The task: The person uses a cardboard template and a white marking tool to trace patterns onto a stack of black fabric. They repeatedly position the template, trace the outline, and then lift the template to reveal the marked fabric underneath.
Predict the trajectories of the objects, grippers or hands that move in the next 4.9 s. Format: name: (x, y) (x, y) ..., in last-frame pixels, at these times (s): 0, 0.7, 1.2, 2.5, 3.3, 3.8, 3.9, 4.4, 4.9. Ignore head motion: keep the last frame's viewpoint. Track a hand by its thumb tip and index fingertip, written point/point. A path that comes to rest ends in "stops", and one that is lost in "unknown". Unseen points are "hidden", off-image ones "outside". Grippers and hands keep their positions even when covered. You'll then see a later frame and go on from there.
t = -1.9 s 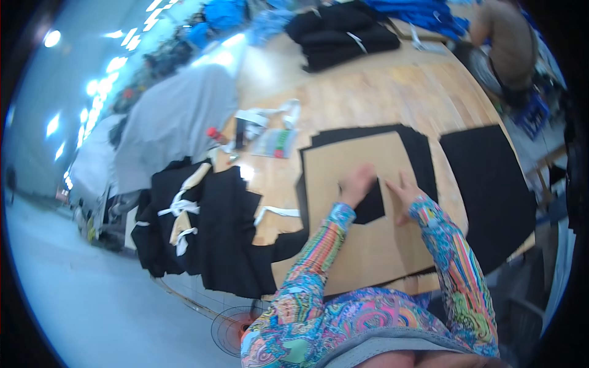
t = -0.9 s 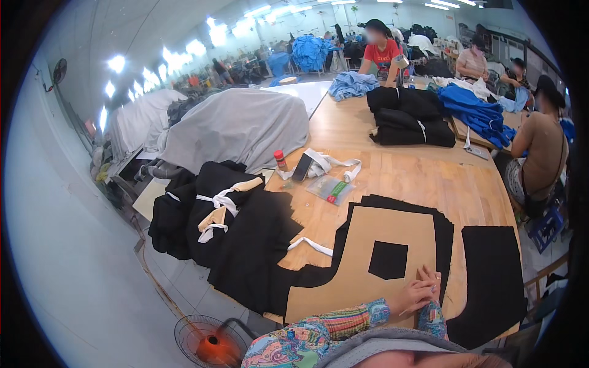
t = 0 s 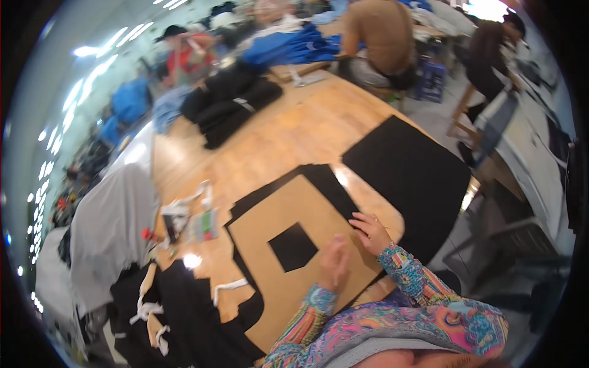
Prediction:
thin white marking pen: (339, 262) (335, 258) (341, 257) (344, 257) (344, 256) (333, 264) (347, 271) (355, 273) (355, 272)
left hand: (346, 252)/(344, 244) (343, 247)/(342, 243) (348, 246)/(346, 243) (349, 247)/(349, 244) (349, 246)/(348, 243) (345, 258)/(341, 248) (357, 265)/(353, 254) (366, 273)/(361, 260) (366, 273)/(361, 261)
right hand: (357, 233)/(353, 222) (405, 234)/(414, 216) (408, 233)/(416, 216) (411, 232)/(418, 216) (411, 231)/(418, 215) (402, 250)/(403, 245) (392, 262)/(393, 257) (387, 270)/(387, 265) (388, 269)/(388, 264)

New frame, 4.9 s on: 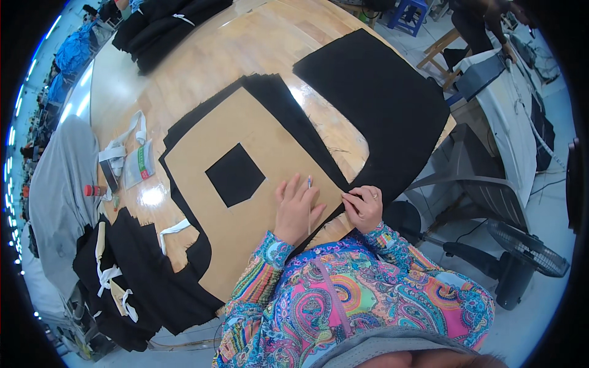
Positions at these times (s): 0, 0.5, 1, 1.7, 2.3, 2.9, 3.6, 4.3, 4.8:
thin white marking pen: (309, 204) (310, 204) (311, 205) (306, 206) (228, 105) (203, 104) (224, 100) (223, 103) (233, 103)
right hand: (347, 200)/(347, 196) (349, 201)/(349, 196) (349, 200)/(349, 195) (330, 181)/(326, 171) (287, 180)/(283, 166) (286, 183)/(280, 166) (285, 183)/(281, 166) (285, 183)/(281, 166) (281, 170)/(280, 163)

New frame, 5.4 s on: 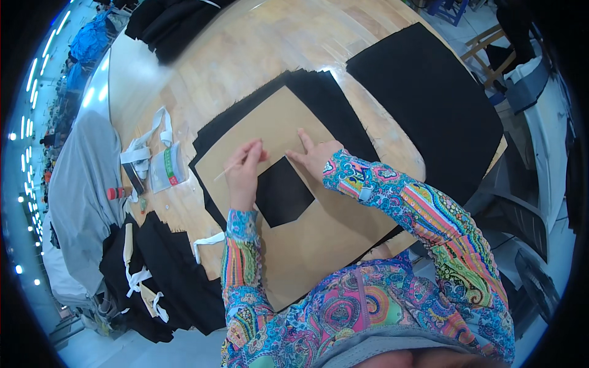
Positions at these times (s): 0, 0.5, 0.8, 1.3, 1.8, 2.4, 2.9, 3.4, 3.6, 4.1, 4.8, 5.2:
thin white marking pen: (235, 164) (257, 160) (259, 161) (220, 193) (225, 199) (223, 199) (222, 199) (224, 198) (228, 196) (256, 229) (278, 227) (279, 226)
left hand: (258, 146)/(259, 139) (277, 157)/(277, 155) (278, 157)/(276, 155) (243, 182)/(242, 181) (241, 187)/(240, 186) (240, 187)/(239, 187) (241, 187)/(239, 186) (240, 187)/(239, 187) (241, 186)/(239, 186) (266, 221)/(264, 220) (290, 222)/(288, 219) (289, 222)/(288, 219)
right hand: (315, 161)/(290, 151) (308, 159)/(289, 149) (305, 159)/(289, 150) (317, 158)/(288, 148) (332, 170)/(291, 147) (337, 178)/(290, 147) (317, 159)/(291, 148) unknown

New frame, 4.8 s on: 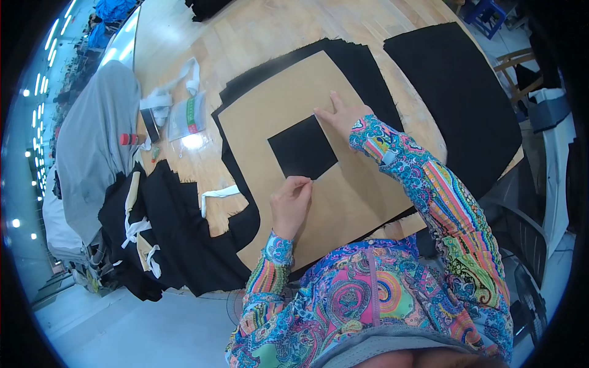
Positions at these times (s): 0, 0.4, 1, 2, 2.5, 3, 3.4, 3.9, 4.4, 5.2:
brown cardboard template with pocket cutout: (322, 193) (322, 193) (322, 193) (322, 193) (322, 193) (322, 193) (322, 193) (322, 193) (313, 187) (189, 206)
thin white marking pen: (294, 188) (295, 187) (280, 192) (300, 187) (287, 163) (292, 125) (299, 130) (316, 170) (235, 204) (150, 266)
left hand: (308, 184)/(306, 181) (306, 184)/(306, 182) (295, 185)/(294, 182) (312, 182)/(311, 179) (305, 154)/(303, 153) (307, 117)/(304, 117) (312, 125)/(310, 123) (320, 166)/(321, 162) (249, 188)/(243, 186) (150, 236)/(148, 241)

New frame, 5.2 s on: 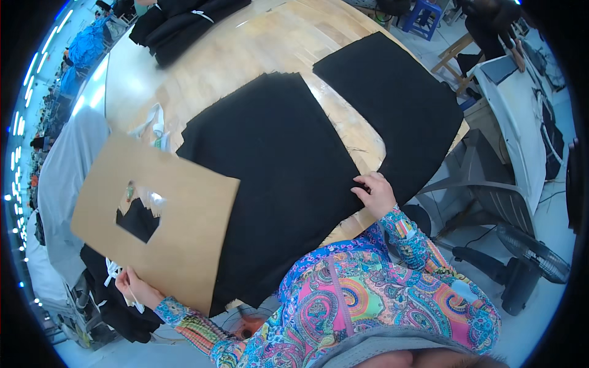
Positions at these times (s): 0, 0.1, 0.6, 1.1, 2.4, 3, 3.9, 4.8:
brown cardboard template with pocket cutout: (164, 237) (156, 247) (171, 246) stops
thin white marking pen: (132, 293) (129, 294) (164, 279) (222, 251) (403, 187) (410, 179) (318, 73) (315, 71)
black fabric panel: (276, 184) (276, 184) (269, 179) (304, 171) (400, 108) (405, 103) (400, 108) (399, 105)
left hand: (130, 265)/(129, 269) (128, 275)/(128, 278) (232, 253)/(226, 250) (239, 256)/(236, 259) (398, 197)/(401, 195) (411, 198)/(412, 192) (321, 70)/(319, 65) (316, 71)/(314, 65)
right hand: (356, 190)/(358, 179) (354, 189)/(358, 180) (349, 184)/(354, 183) (426, 154)/(437, 152) (453, 105)/(455, 97) (458, 109)/(464, 104) (434, 131)/(440, 126) (433, 132)/(437, 125)

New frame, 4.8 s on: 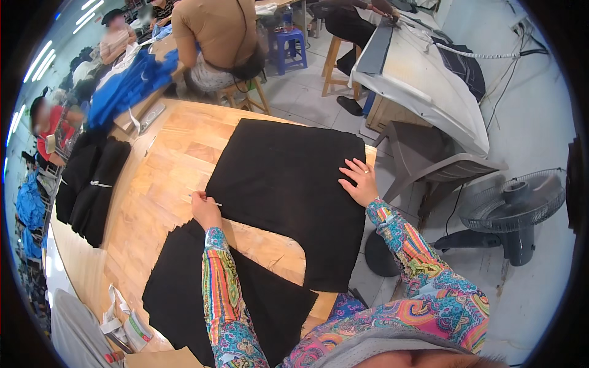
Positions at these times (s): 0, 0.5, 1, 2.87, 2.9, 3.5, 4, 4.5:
brown cardboard template with pocket cutout: (170, 360) (170, 360) (170, 360) outside outside (226, 352) (220, 341) (226, 336)
thin white marking pen: (207, 200) (293, 285) (259, 361) hidden outside (191, 365) (187, 353) (187, 356)
left hand: (209, 199)/(204, 195) (295, 263)/(293, 255) (262, 352)/(256, 353) outside outside (187, 345)/(182, 348) (187, 338)/(181, 340) (188, 338)/(182, 340)
right hand: (341, 182)/(342, 171) (349, 172)/(350, 171) (352, 167)/(354, 168) (316, 315)/(308, 311) (314, 315)/(305, 308) (305, 301)/(294, 287) (303, 295)/(293, 282) (311, 298)/(307, 279)

